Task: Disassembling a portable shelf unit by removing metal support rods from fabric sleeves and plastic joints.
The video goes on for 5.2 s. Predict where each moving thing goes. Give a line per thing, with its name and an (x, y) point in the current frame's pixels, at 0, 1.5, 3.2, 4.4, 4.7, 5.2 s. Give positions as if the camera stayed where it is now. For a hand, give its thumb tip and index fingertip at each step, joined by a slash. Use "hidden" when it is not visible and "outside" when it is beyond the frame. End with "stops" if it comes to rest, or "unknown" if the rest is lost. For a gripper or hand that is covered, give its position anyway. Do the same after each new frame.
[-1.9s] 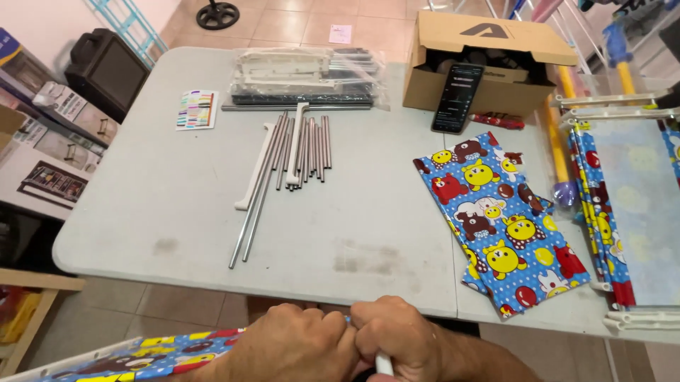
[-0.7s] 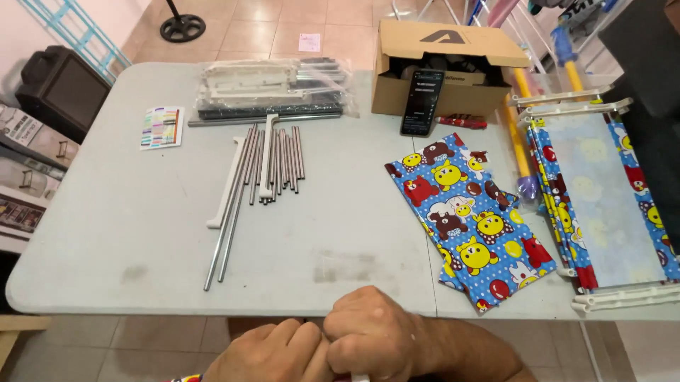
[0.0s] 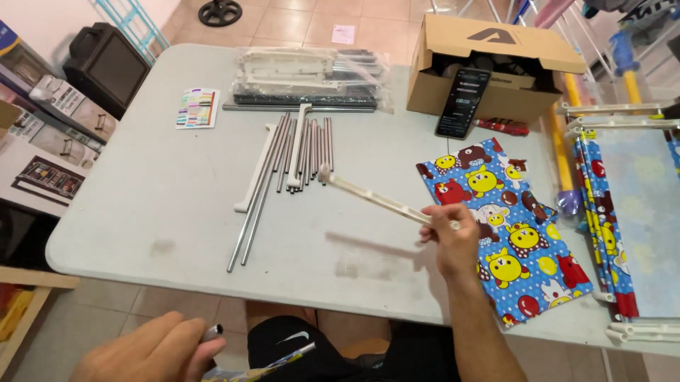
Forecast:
white plastic side bracket: (388, 204) (334, 155) stops
white plastic side bracket: hidden (119, 288) hidden (300, 251) (300, 249) (294, 256)
blue cartoon-print fabric sleeve: (255, 371) (273, 286) (504, 237) (501, 231) stops
long metal rod: (216, 330) (438, 263) hidden (390, 211) (396, 210) (386, 217)
long metal rod: (306, 348) (401, 313) hidden (400, 321) (406, 317) (393, 328)
left hand: (221, 333)/(195, 356) (262, 314)/(228, 267) unknown
right hand: (436, 205)/(437, 213) (397, 284)/(386, 279) (567, 305)/(567, 326) (456, 120)/(461, 122) (471, 136)/(474, 131) (437, 221)/(444, 228)

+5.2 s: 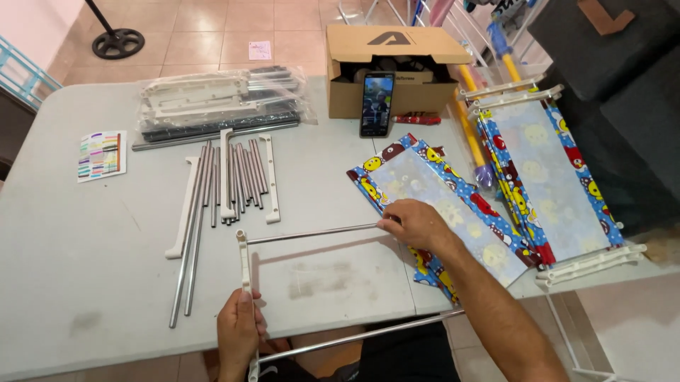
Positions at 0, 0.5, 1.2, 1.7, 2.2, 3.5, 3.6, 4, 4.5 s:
white plastic side bracket: (246, 292) (303, 330) outside outside outside outside (115, 326) (182, 283) (211, 186)
long metal rod: (329, 230) (421, 300) (469, 368) (455, 361) (253, 228) (265, 220) stops
long metal rod: (361, 336) outside outside hidden hidden (321, 255) (281, 242) (244, 223) (253, 213)
left hand: (243, 293)/(262, 301) (300, 347)/(315, 349) (301, 358)/(300, 347) (275, 381)/(281, 358) outside (76, 362)/(89, 369) (150, 366)/(168, 376) (190, 332)/(176, 312) (248, 247)/(232, 227)
right hand: (379, 221)/(387, 226) (370, 298)/(390, 306) (402, 369)/(426, 370) (440, 360)/(431, 349) (257, 247)/(259, 247) (326, 241)/(321, 248) (282, 242)/(283, 252) (256, 215)/(241, 218) (364, 154)/(370, 151)

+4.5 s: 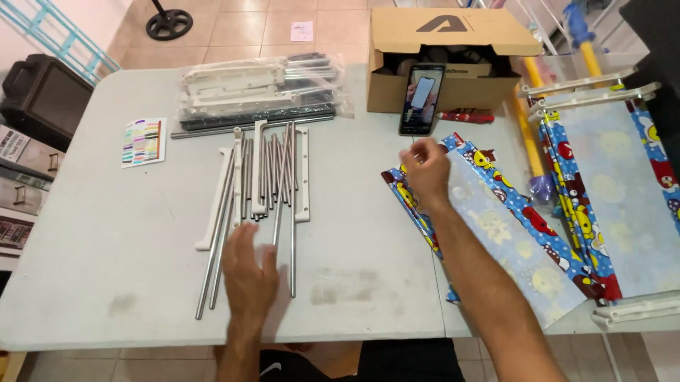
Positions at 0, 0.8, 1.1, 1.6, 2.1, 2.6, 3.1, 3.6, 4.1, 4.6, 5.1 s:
blue cartoon-print fabric sleeve: (499, 228) (499, 228) (472, 226) (491, 237) (494, 245) stops
white plastic side bracket: (640, 310) (640, 310) (640, 310) (640, 310) (667, 304) (675, 302) outside outside (535, 296) (346, 295) (351, 310)
white plastic side bracket: (593, 100) (593, 100) (593, 100) (593, 100) (593, 100) (593, 100) (593, 100) (564, 92) (266, 227) (193, 289) outside
blue cartoon-print fabric sleeve: (618, 199) (618, 199) (618, 199) (618, 199) (618, 199) (618, 199) (637, 205) (618, 205) (393, 255) (245, 328) outside
left hand: (272, 249)/(258, 227) (330, 355)/(330, 335) (386, 297)/(390, 279) (446, 274)/(439, 241) (452, 286)/(447, 255) (450, 286)/(449, 254) (450, 289)/(449, 254) (447, 287)/(449, 250) (398, 334)/(383, 333) outside/(257, 363) (325, 328)/(321, 320)
right hand: (401, 154)/(408, 151) (439, 124)/(456, 103) (514, 201)/(529, 186) (567, 260)/(592, 247) (643, 282)/(670, 297) (663, 294)/outside outside outside/(679, 288) (521, 293)/(519, 275) (335, 304)/(334, 304) (332, 347)/(323, 285)

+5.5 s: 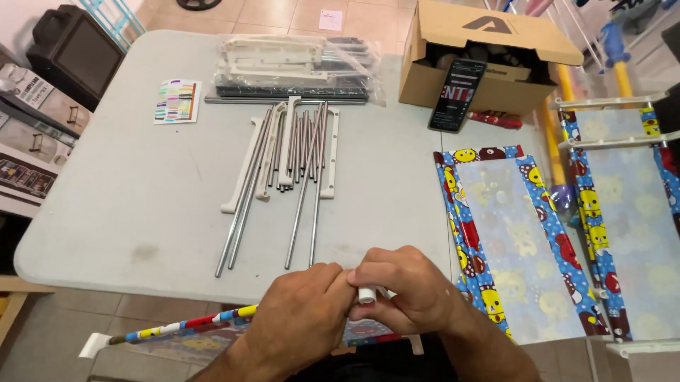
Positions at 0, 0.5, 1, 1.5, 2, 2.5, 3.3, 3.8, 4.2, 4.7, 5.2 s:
white plastic side bracket: (368, 294) (364, 309) (342, 288) (355, 287) (346, 329) (350, 312) (360, 315) (358, 317) (364, 334) (397, 274) (318, 143)
white plastic side bracket: (96, 345) (32, 359) (47, 360) (108, 365) hidden hidden hidden hidden hidden hidden hidden
blue cartoon-print fabric sleeve: (202, 334) (179, 356) (251, 336) (270, 343) (241, 347) (202, 352) hidden hidden hidden (294, 355) (274, 369)
long metal rod: hidden hidden hidden hidden hidden hidden hidden hidden hidden (292, 311) (242, 344)
left hand: (348, 291)/(345, 296) (340, 308)/(333, 310) (292, 249)/(278, 265) (333, 250)/(317, 277) (326, 340)/(319, 340) (340, 320)/(308, 333) (349, 324)/(317, 330) (346, 326)/(314, 328) (352, 341)/(326, 339) (292, 325)/(265, 339) (243, 349)/(230, 369)
right hand: (352, 310)/(350, 275) (340, 331)/(353, 295) (367, 330)/(344, 261) (370, 368)/outside (329, 344)/(336, 301) (328, 360)/(331, 297) (341, 353)/(349, 306) (332, 330)/(351, 313) (336, 347)/(356, 332) (402, 245)/(411, 241) (347, 180)/(346, 171)

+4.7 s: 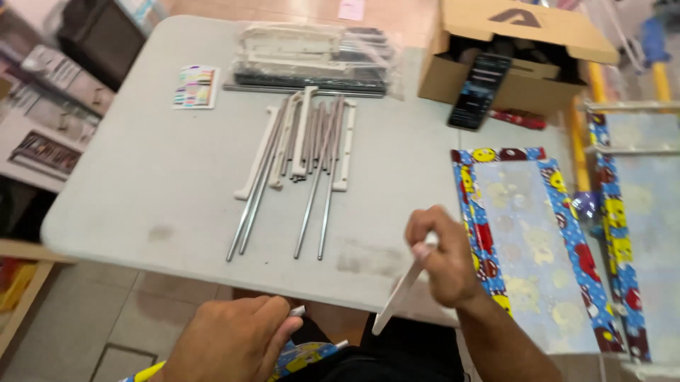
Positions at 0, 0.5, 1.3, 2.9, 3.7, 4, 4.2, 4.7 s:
white plastic side bracket: (406, 281) (332, 144) (314, 155) stops
white plastic side bracket: hidden hidden (95, 354) hidden (352, 227) (316, 236) (322, 197) (247, 202)
blue cartoon-print fabric sleeve: (297, 355) (280, 369) (321, 306) (532, 257) (526, 234) stops
long metal rod: (297, 311) (248, 341) (399, 274) (270, 91) (510, 205) (482, 206) (510, 191) (473, 180)
long metal rod: (340, 345) (332, 340) hidden (266, 232) (417, 304) (403, 288) (421, 267) (315, 254)
left hand: (297, 325)/(270, 337) (247, 346)/(234, 364) (317, 342)/(297, 292) (153, 198)/(153, 194) (351, 264)/(360, 263) (322, 204)/(334, 177) (324, 204)/(341, 186) (240, 199)/(266, 184)
right hand: (412, 252)/(422, 248) (360, 181)/(359, 172) (377, 302)/(367, 302) (586, 348)/(574, 362) (364, 209)/(367, 184) (338, 211)/(353, 210) (337, 197)/(365, 222) (314, 197)/(353, 201)

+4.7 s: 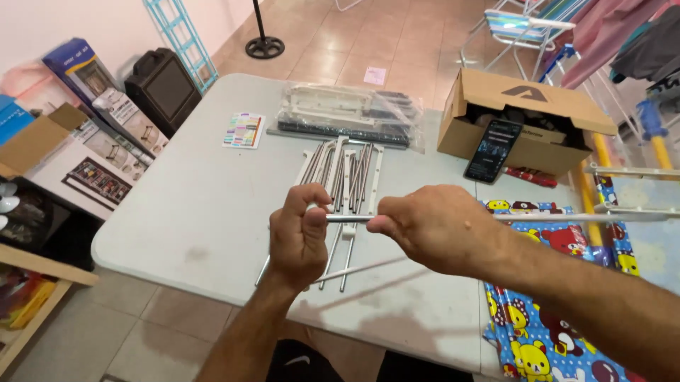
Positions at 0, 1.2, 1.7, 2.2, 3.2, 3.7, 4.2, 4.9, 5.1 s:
white plastic side bracket: (314, 218) hidden (280, 195) (208, 223) (151, 284) (147, 286) (143, 287) (288, 194) (300, 185)
long metal rod: (499, 218) (322, 215) stops
long metal rod: (367, 266) hidden (414, 288) (379, 286) (315, 292) (316, 267) (322, 229) (331, 215) (338, 222)
right hand: (367, 219)/(396, 227) (316, 331)/(321, 310) (390, 294)/(411, 298) (355, 295)/(384, 291) (318, 265)/(322, 276) (303, 259)/(310, 269) (318, 231)/(314, 235) (329, 215)/(317, 213) (355, 254)/(347, 243)

